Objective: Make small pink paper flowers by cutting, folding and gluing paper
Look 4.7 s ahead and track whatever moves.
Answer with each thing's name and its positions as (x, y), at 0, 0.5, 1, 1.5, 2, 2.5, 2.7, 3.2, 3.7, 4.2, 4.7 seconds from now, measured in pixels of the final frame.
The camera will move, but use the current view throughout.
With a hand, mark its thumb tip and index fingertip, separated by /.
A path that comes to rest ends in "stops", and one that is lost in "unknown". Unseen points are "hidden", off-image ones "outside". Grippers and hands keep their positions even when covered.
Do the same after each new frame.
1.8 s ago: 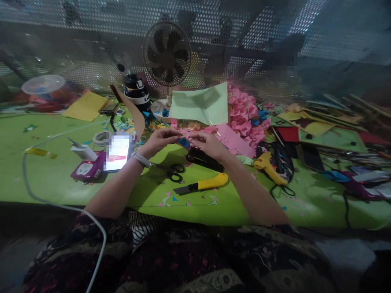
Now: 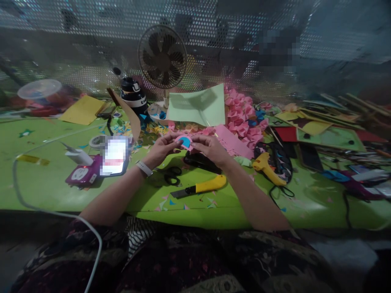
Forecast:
left hand: (182, 142)/(183, 137) (182, 142)/(183, 137) (183, 142)/(183, 137) (185, 144)/(183, 139) (187, 146)/(185, 140) (190, 156)/(191, 141) (191, 157)/(191, 142) (188, 155)/(187, 138) (185, 146)/(184, 133) (183, 149)/(185, 130) (184, 142)/(187, 137)
right hand: (189, 145)/(186, 142) (188, 145)/(186, 144) (189, 145)/(186, 144) (190, 147)/(187, 145) (190, 151)/(185, 146) (192, 151)/(182, 143) (190, 153)/(180, 143) (191, 145)/(187, 147) (188, 146)/(188, 148) (186, 148)/(186, 148) (189, 142)/(190, 143)

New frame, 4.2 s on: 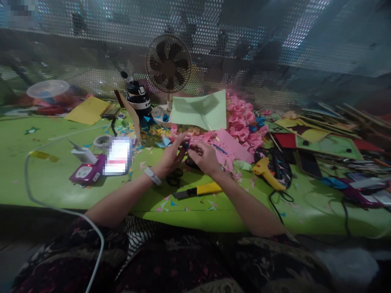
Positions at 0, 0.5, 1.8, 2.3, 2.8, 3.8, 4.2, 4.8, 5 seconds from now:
left hand: (186, 151)/(188, 133) (187, 144)/(190, 139) (186, 144)/(188, 139) (187, 145)/(189, 140) (184, 143)/(185, 138) (188, 145)/(189, 140) stops
right hand: (188, 151)/(188, 151) (192, 144)/(193, 146) (191, 144)/(194, 141) (190, 146)/(192, 142) (190, 144)/(190, 142) (194, 144)/(190, 143) stops

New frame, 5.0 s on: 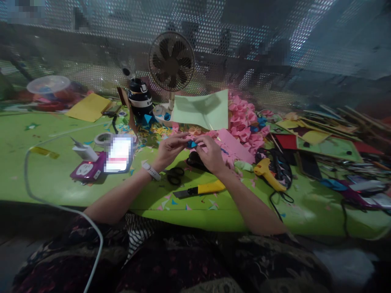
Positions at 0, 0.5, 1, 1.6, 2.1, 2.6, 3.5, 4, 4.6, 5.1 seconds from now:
right hand: (196, 145)/(193, 143) (197, 146)/(191, 143) (196, 147)/(191, 144) (196, 148)/(190, 147) (196, 148)/(190, 146) (197, 146)/(190, 143) (203, 138)/(200, 133) (199, 140)/(199, 138) (198, 141)/(199, 140) (197, 144)/(196, 142)

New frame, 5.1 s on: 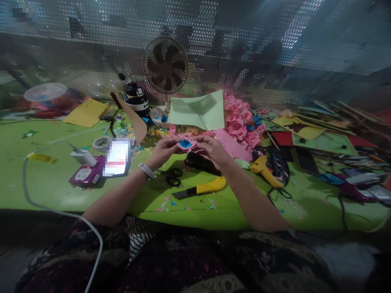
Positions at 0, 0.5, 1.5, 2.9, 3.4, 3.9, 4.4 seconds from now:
left hand: (186, 145)/(185, 145) (186, 149)/(187, 149) (187, 147)/(187, 143) (186, 149)/(183, 152) (186, 151)/(185, 156) (186, 159)/(189, 141) (185, 148)/(187, 138)
right hand: (194, 144)/(192, 142) (189, 149)/(191, 149) (190, 148)/(188, 144) (191, 150)/(190, 152) (191, 150)/(192, 152) (191, 158)/(186, 155) (191, 151)/(179, 143)

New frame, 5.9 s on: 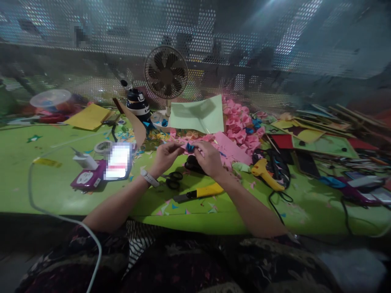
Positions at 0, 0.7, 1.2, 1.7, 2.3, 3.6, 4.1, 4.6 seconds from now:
left hand: (186, 149)/(185, 148) (186, 153)/(190, 148) (184, 151)/(187, 149) (185, 151)/(186, 153) (186, 150)/(186, 154) (185, 148)/(182, 153) (187, 153)/(183, 160) (186, 150)/(186, 159)

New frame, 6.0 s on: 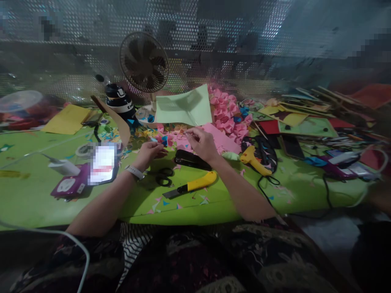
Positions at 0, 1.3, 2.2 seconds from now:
left hand: (167, 145)/(165, 149) (143, 126)/(143, 134) unknown
right hand: (186, 134)/(183, 135) (217, 143)/(219, 145) (211, 148)/(216, 149)

